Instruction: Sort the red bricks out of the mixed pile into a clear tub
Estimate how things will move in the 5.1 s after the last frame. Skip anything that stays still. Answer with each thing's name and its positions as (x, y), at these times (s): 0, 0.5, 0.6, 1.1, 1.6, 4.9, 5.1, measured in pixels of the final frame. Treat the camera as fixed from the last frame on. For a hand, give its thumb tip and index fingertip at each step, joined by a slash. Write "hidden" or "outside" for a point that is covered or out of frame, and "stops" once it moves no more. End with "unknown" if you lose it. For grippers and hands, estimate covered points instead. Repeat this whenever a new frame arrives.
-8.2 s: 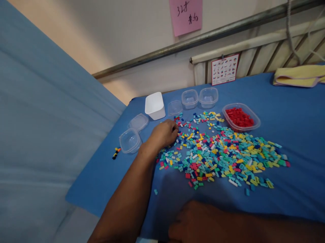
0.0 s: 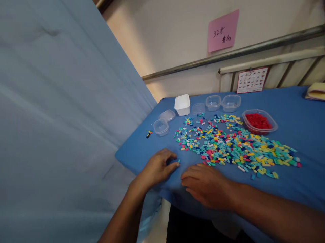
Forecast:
pile of mixed coloured bricks: (234, 145) (234, 145) (234, 145) (234, 145) (215, 142) (208, 136) (211, 135)
left hand: (178, 162)/(177, 158) (192, 155)/(196, 150) (190, 160)/(194, 155) (186, 167)/(188, 164) (187, 170)/(189, 166) (211, 195)/(224, 189) (207, 150)/(212, 147)
right hand: (188, 190)/(185, 190) (202, 181)/(198, 180) (213, 168)/(209, 167) (318, 138)/(306, 137) (252, 155)/(253, 138) (222, 159)/(221, 143) (234, 139)/(230, 134)

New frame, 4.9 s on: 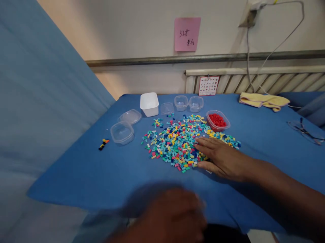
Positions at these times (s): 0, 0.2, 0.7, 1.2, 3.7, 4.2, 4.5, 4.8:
pile of mixed coloured bricks: (183, 142) (186, 140) (191, 141) (190, 142) (185, 141) (185, 141) (183, 145) (187, 145)
left hand: (194, 212)/(204, 197) (183, 157)/(186, 152) (200, 145)/(193, 131) (197, 148)/(193, 135) unknown
right hand: (197, 163)/(193, 146) (207, 142)/(201, 137) (212, 129)/(219, 114) (211, 128)/(222, 115) (229, 156)/(226, 152) (219, 130)/(218, 123) (211, 128)/(222, 116) (212, 126)/(221, 118)

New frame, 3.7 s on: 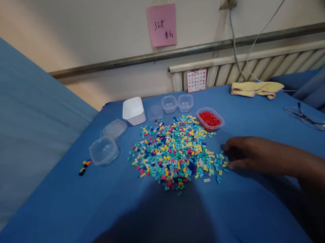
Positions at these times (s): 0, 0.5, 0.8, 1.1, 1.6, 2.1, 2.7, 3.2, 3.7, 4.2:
clear tub of red bricks: (210, 119) (210, 119) (209, 121) (210, 121) (212, 120) (213, 118) (215, 117) (216, 116) (220, 114) (222, 115)
pile of mixed coloured bricks: (176, 151) (176, 151) (178, 152) (181, 153) (179, 154) (176, 152) (176, 153) (178, 154) (181, 155) (181, 159)
right hand: (229, 162)/(225, 157) (213, 134)/(212, 125) (206, 131)/(216, 114) (206, 128)/(215, 116) (207, 126)/(217, 115) (209, 123)/(218, 114) (210, 122)/(218, 113) (209, 121)/(219, 112) (213, 120)/(224, 109) (214, 121)/(228, 110)

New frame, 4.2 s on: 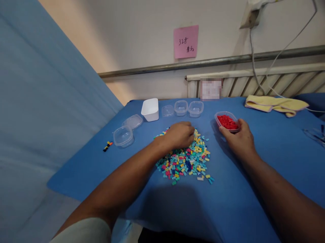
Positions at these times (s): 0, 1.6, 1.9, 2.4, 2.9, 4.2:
clear tub of red bricks: (227, 123) (238, 109) (232, 113) (229, 112) stops
pile of mixed coloured bricks: (183, 157) (182, 151) stops
left hand: (193, 135)/(190, 137) (199, 214)/(209, 202) (195, 178)/(199, 164) (178, 145)/(177, 133) (190, 173)/(189, 147) (205, 185)/(208, 161)
right hand: (220, 127)/(236, 120) (230, 112)/(243, 108) (226, 117)/(241, 104) (178, 151)/(178, 136) (188, 177)/(180, 147) (205, 144)/(200, 135)

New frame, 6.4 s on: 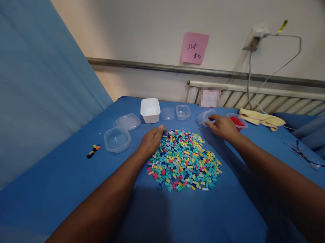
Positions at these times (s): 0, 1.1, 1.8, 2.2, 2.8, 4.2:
empty clear plastic tub: (206, 119) (221, 132) stops
left hand: (163, 126)/(167, 132) (164, 127)/(167, 133) (165, 127)/(168, 134) (167, 129)/(167, 137) (169, 132)/(169, 135) (210, 192)/(211, 174)
right hand: (206, 123)/(208, 119) (173, 153)/(176, 137) (170, 167)/(171, 145) (214, 150)/(208, 150) (214, 167)/(208, 166) (216, 155)/(212, 156)

